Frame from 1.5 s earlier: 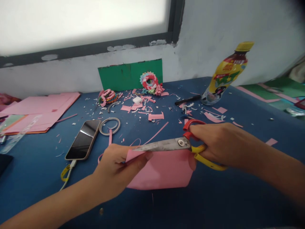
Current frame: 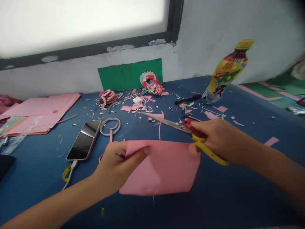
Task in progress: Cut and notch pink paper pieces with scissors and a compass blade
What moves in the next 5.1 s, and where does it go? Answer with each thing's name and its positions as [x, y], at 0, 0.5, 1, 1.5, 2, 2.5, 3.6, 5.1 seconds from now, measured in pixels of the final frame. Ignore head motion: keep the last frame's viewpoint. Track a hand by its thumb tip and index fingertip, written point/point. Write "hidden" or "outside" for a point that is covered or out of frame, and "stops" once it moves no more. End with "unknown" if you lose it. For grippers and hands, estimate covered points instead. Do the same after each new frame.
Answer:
red and yellow handled scissors: [184, 128] [191, 111] [200, 109] [206, 112] [205, 113] [204, 114] [201, 116] [198, 119]
pink paper sheet: [160, 167] [157, 172] [142, 150] [132, 140] [132, 139] [131, 140] [131, 142] [134, 145]
left hand: [147, 149]/[130, 169] [147, 148]/[146, 138] [134, 131]/[131, 132] [117, 120]/[116, 117] [118, 121]/[114, 118] [120, 120]/[117, 119] [121, 122]/[118, 120] [124, 126]/[122, 124]
right hand: [187, 135]/[199, 141] [189, 119]/[196, 121] [195, 118]/[210, 115] [202, 124]/[225, 117] [201, 123]/[225, 115] [199, 128]/[222, 117] [196, 128]/[216, 120] [193, 130]/[215, 123]

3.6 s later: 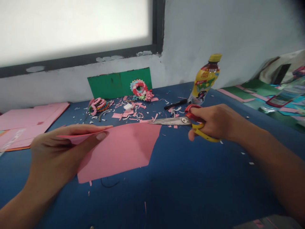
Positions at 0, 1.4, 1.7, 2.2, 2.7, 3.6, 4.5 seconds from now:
red and yellow handled scissors: [185, 120] [183, 124] [182, 124] [182, 125] [180, 126] [180, 128] [178, 131]
pink paper sheet: [117, 151] [120, 154] [120, 155] [121, 155] [123, 157] [128, 159] [130, 162]
left hand: [106, 131]/[103, 130] [110, 136]/[107, 133] [110, 136]/[107, 133] [110, 136]/[107, 134] [112, 138]/[110, 135] [118, 141]/[116, 138] [120, 145]/[119, 142]
right hand: [181, 132]/[198, 123] [179, 134]/[198, 127] [179, 135]/[198, 127] [179, 136]/[197, 128] [177, 137]/[194, 129] [177, 140]/[196, 130] [175, 144]/[194, 134]

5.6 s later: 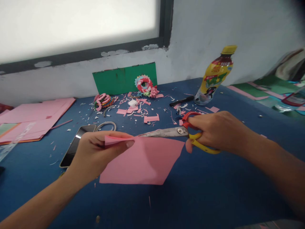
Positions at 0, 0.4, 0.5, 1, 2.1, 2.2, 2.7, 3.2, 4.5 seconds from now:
red and yellow handled scissors: [182, 131] [181, 132] [181, 132] [180, 133] [173, 137] [173, 137] [172, 139] [171, 140] [169, 144]
pink paper sheet: [141, 160] [142, 161] [142, 162] [144, 165] [141, 167] [141, 168] [141, 170] [142, 170] [146, 174]
left hand: [132, 143]/[132, 141] [131, 146]/[133, 143] [132, 146]/[135, 144] [134, 148]/[137, 148] [135, 146]/[126, 163] [135, 146]/[127, 163] [137, 146]/[127, 163] [137, 148]/[128, 164] [141, 154]/[142, 165]
right hand: [180, 140]/[200, 133] [178, 140]/[197, 134] [179, 140]/[195, 133] [179, 139]/[196, 134] [176, 142]/[189, 142] [177, 142]/[188, 142] [176, 144]/[186, 143] [179, 142]/[187, 144] [175, 144]/[187, 147]

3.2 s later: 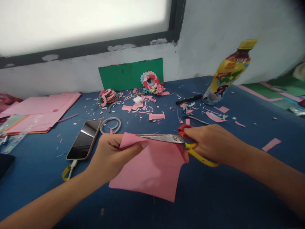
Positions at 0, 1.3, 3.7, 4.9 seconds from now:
red and yellow handled scissors: [177, 138] [175, 143] [179, 121] [179, 121]
pink paper sheet: [149, 167] [153, 171] [160, 157] [168, 167]
left hand: [145, 144]/[134, 160] [148, 151]/[148, 162] [143, 144]/[141, 145] [175, 205]/[169, 199]

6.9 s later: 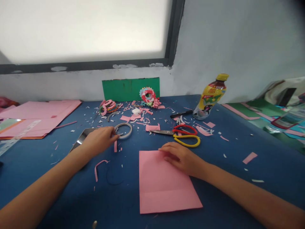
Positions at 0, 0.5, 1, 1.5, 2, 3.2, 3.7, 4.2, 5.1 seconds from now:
pink paper sheet: [166, 181] [167, 182] [167, 182] [167, 182] [167, 182] [167, 182] [169, 182] [177, 185] [174, 182]
small pink paper strip with black marks: [115, 145] [116, 141] [154, 155] [158, 151] [159, 157] [153, 162] [154, 159] [145, 157] [148, 155]
left hand: [120, 136]/[114, 139] [125, 144]/[124, 147] [156, 153]/[154, 148] [158, 153]/[155, 150] [156, 167]/[161, 167] [158, 179]/[162, 181] [177, 220]/[178, 177] [171, 196]/[173, 191] [150, 177]/[152, 167]
right hand: [167, 157]/[159, 152] [167, 155]/[161, 149] [162, 163]/[156, 159] [163, 158]/[157, 152] [162, 157]/[159, 157] [159, 167]/[155, 159] [165, 163]/[156, 163] [155, 163]/[145, 163] [163, 157]/[154, 158]

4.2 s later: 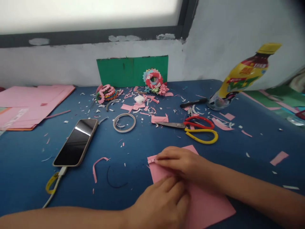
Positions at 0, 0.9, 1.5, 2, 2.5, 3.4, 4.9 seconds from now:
small pink paper strip with black marks: [153, 160] [156, 156] [157, 155] [156, 155] [156, 156] [161, 155] [157, 157]
left hand: [186, 207]/[186, 198] [160, 184]/[160, 169] [164, 185]/[164, 166] [164, 185]/[162, 166] [163, 184]/[162, 166] [162, 179]/[166, 167] [166, 182]/[169, 165]
right hand: [165, 166]/[153, 165] [174, 158]/[162, 158] [174, 158]/[163, 157] [174, 157]/[163, 156] [174, 159]/[164, 157] [186, 129]/[178, 130] [171, 154]/[167, 154]

